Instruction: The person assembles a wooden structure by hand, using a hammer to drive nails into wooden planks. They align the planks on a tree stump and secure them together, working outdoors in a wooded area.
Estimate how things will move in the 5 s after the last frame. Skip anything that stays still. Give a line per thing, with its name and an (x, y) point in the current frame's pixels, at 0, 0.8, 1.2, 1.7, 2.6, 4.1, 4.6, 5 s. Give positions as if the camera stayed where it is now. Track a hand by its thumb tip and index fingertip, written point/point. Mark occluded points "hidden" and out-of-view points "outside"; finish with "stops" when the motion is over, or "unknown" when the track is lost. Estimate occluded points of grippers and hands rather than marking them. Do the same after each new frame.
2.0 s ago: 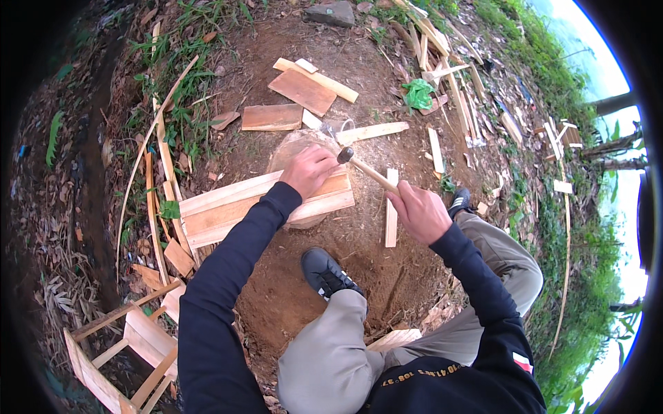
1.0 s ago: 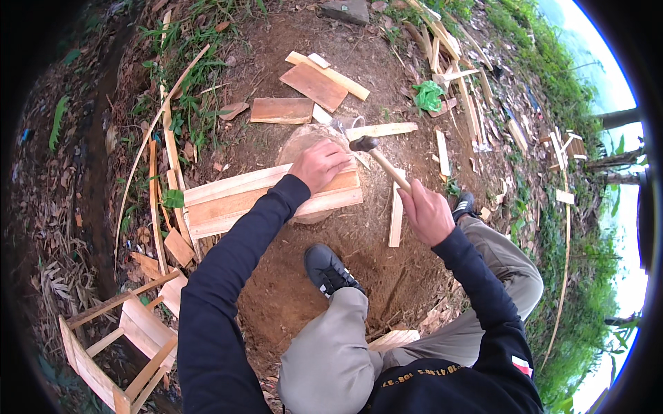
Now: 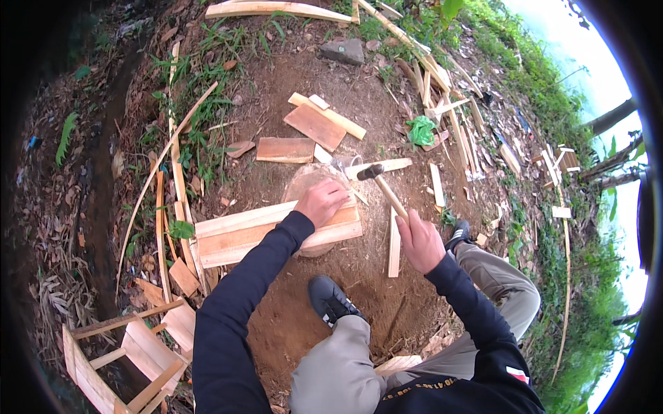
hammer with wooden handle: (390, 194) (379, 200) (399, 198) (384, 203) (384, 205) (379, 207) (378, 204) (380, 202)
right hand: (399, 221)/(408, 225) (396, 221)/(407, 224) (411, 219)/(422, 224) (400, 225)/(411, 229) (398, 225)/(409, 231) (393, 229)/(405, 231) (395, 223)/(407, 222) (394, 224)/(406, 225)

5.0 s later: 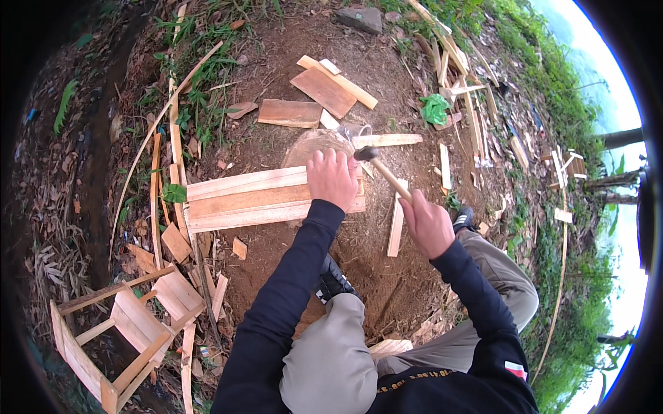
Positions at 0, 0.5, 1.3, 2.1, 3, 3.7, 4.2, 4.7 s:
hammer with wooden handle: (388, 175) (388, 177) (384, 179) (384, 153) (390, 145) (386, 144) (385, 143) (373, 134)
left hand: (351, 157)/(341, 163) (352, 157)/(342, 162) (353, 156)/(342, 164) (340, 171)/(339, 161) (343, 181)/(336, 159) stops
right hand: (401, 201)/(414, 203) (401, 202)/(413, 204) (402, 201)/(413, 204) (359, 171)/(373, 183) (355, 167)/(374, 173) (353, 168)/(368, 172) (351, 169)/(363, 167) (353, 166)/(355, 157)

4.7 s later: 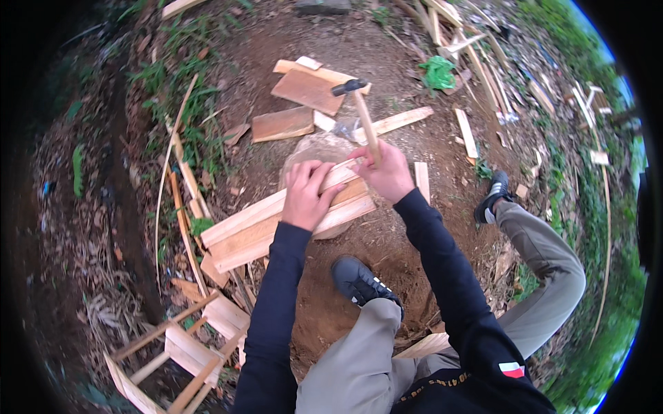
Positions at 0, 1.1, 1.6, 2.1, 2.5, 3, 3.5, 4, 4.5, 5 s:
hammer with wooden handle: (368, 126) (368, 125) (367, 125) (363, 121) (367, 141) (376, 199) (368, 192) (373, 188) (390, 151) (385, 145)
narrow pale wooden plank: (275, 205) (272, 205) (274, 202) (277, 200) (278, 200) (277, 201) (274, 203) (275, 200) (274, 200) (286, 193)
left hand: (341, 187)/(329, 167) (330, 193)/(317, 173) (324, 151)/(311, 150) (318, 140)/(306, 144) (316, 140)/(306, 145) (314, 140)/(306, 144) (310, 142)/(306, 145) (309, 140)/(307, 148) (312, 143)/(308, 142) (299, 176)/(271, 186)
right hand: (355, 168)/(355, 157) (356, 167)/(357, 155) (355, 167)/(357, 156) (365, 158)/(384, 154) (393, 151)/(409, 142) (392, 219)/(405, 216) (386, 204)/(402, 204) (382, 208)/(397, 212) (371, 177)/(386, 191) (359, 173)/(380, 177)

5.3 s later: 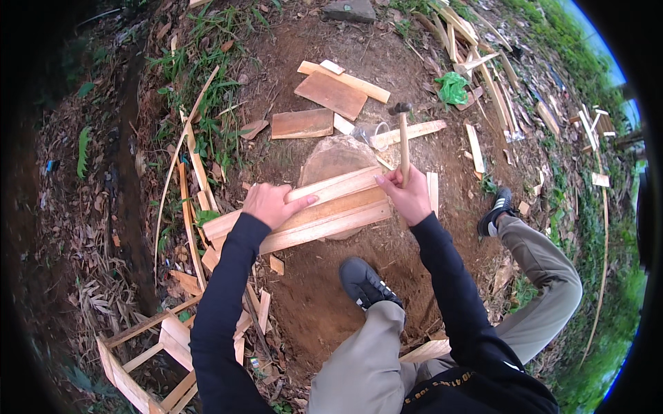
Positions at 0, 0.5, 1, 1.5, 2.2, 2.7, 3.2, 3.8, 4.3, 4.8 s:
hammer with wooden handle: (404, 148) (420, 152) (412, 131) (416, 134) (413, 133) (403, 129) (378, 113) (436, 126) (436, 121) (401, 188)
narrow pale wooden plank: (298, 197) (303, 210) (296, 199) (294, 200) (292, 199) (294, 200) (294, 186) (296, 193) (329, 193) (330, 197)
wide wooden board with pale strip: (300, 220) (300, 220) (300, 220) (300, 220) (300, 220) (300, 220) (311, 208) (330, 191) stops
left hand: (314, 201)/(286, 200) (311, 224)/(288, 207) (298, 210)/(275, 206) (293, 209)/(273, 199) (290, 208)/(271, 196) (301, 210)/(278, 198) (301, 193)/(282, 184) (302, 191)/(297, 199) (327, 199)/(320, 214) (333, 215)/(321, 199)
right hand: (377, 178)/(398, 182) (386, 189)/(409, 190) (377, 173)/(405, 171) (374, 178)/(405, 175) (372, 174)/(401, 173) (368, 164)/(396, 167) (360, 155)/(375, 149) (404, 153)/(425, 149) (413, 148)/(434, 156) (404, 214)/(412, 224)

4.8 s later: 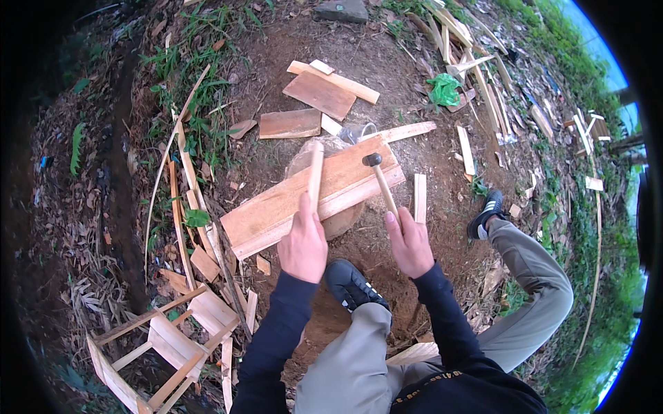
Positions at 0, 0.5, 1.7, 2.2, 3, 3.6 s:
hammer with wooden handle: (384, 189) (365, 196) (351, 190) (350, 193) (409, 164) (410, 167)
narrow pale wooden plank: (313, 199) (327, 206) (204, 225) (202, 221) (298, 217) (309, 238)
left hand: (315, 217)/(304, 201) (330, 236)/(320, 220) (289, 188)/(278, 200) (290, 186)/(281, 198) (294, 217)/(301, 215) (307, 242)/(300, 254)
right hand: (387, 216)/(396, 226) (370, 221)/(377, 227) (363, 215)/(376, 220) (362, 217)/(375, 222) (379, 188)/(392, 201) (371, 221)/(410, 208)

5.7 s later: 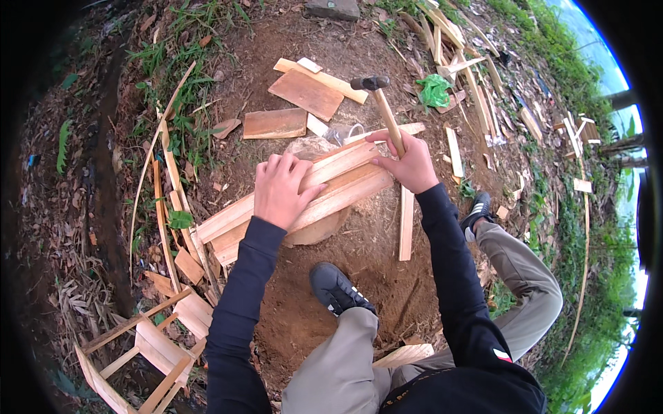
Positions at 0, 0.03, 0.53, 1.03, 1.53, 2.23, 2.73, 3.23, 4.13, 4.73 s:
narrow pale wooden plank: (300, 180) (302, 179) (289, 186) (290, 185) (286, 191) (270, 194) stops
left hand: (322, 186)/(307, 166) (323, 186)/(308, 164) (271, 213)/(249, 190) (241, 228)/(216, 196) (222, 235)/(208, 216) (196, 232)/(190, 226) (194, 232)/(186, 228) (189, 236)/(187, 231) (312, 193)/(298, 164) (332, 182)/(319, 160)
right hand: (378, 163)/(373, 140) (378, 162)/(373, 138) (380, 157)/(375, 131) (380, 163)/(374, 136) (382, 160)/(376, 138) (357, 158)/(379, 152) stops

